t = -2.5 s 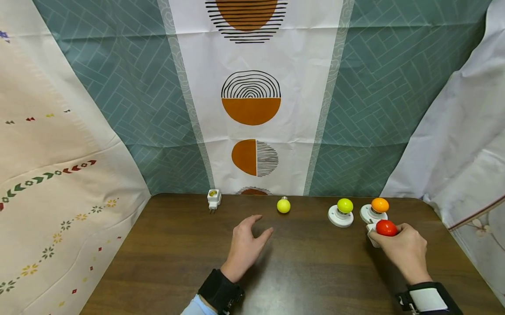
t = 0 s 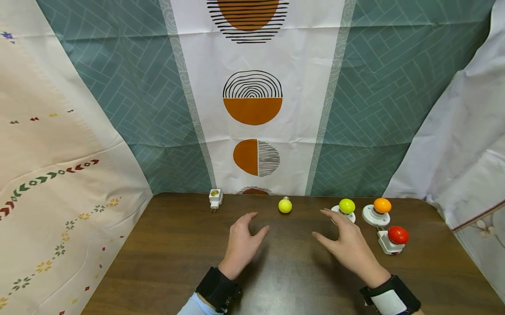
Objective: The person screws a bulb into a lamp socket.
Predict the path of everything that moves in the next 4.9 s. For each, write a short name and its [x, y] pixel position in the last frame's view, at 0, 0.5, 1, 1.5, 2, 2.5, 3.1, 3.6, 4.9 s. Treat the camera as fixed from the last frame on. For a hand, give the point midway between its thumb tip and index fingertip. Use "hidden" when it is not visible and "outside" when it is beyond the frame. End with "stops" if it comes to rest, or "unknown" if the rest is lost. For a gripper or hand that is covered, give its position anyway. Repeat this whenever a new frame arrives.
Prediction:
small white plug socket: [215, 198] [215, 198] [215, 198] [218, 195] [220, 197] [225, 200] [237, 201] [252, 214] [260, 220]
left hand: [260, 219] [227, 198] [217, 198] [217, 198] [216, 199] [221, 201] [234, 201] [249, 215] [257, 221]
right hand: [316, 222] [309, 226] [309, 227] [312, 226] [311, 227] [310, 225] [305, 220] [299, 215] [281, 220]

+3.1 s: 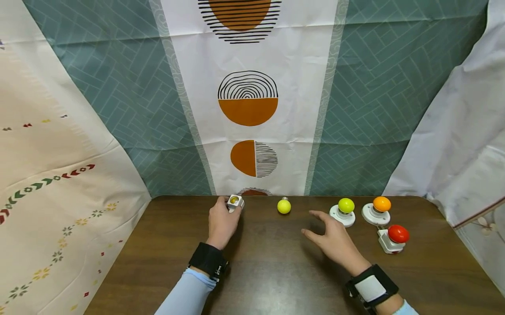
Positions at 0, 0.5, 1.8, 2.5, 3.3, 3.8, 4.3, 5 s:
small white plug socket: [234, 203] [249, 216] [257, 222] [261, 224] [269, 228] [273, 229] [277, 231] [277, 235]
yellow bulb: [284, 207] [284, 207] [287, 211] [296, 219] [303, 214] [302, 207] [290, 215] [287, 225]
left hand: [232, 203] [247, 216] [255, 222] [259, 223] [268, 227] [273, 229] [277, 230] [281, 233]
right hand: [304, 221] [298, 216] [280, 221] [290, 224] [298, 216] [298, 208] [288, 216] [285, 227]

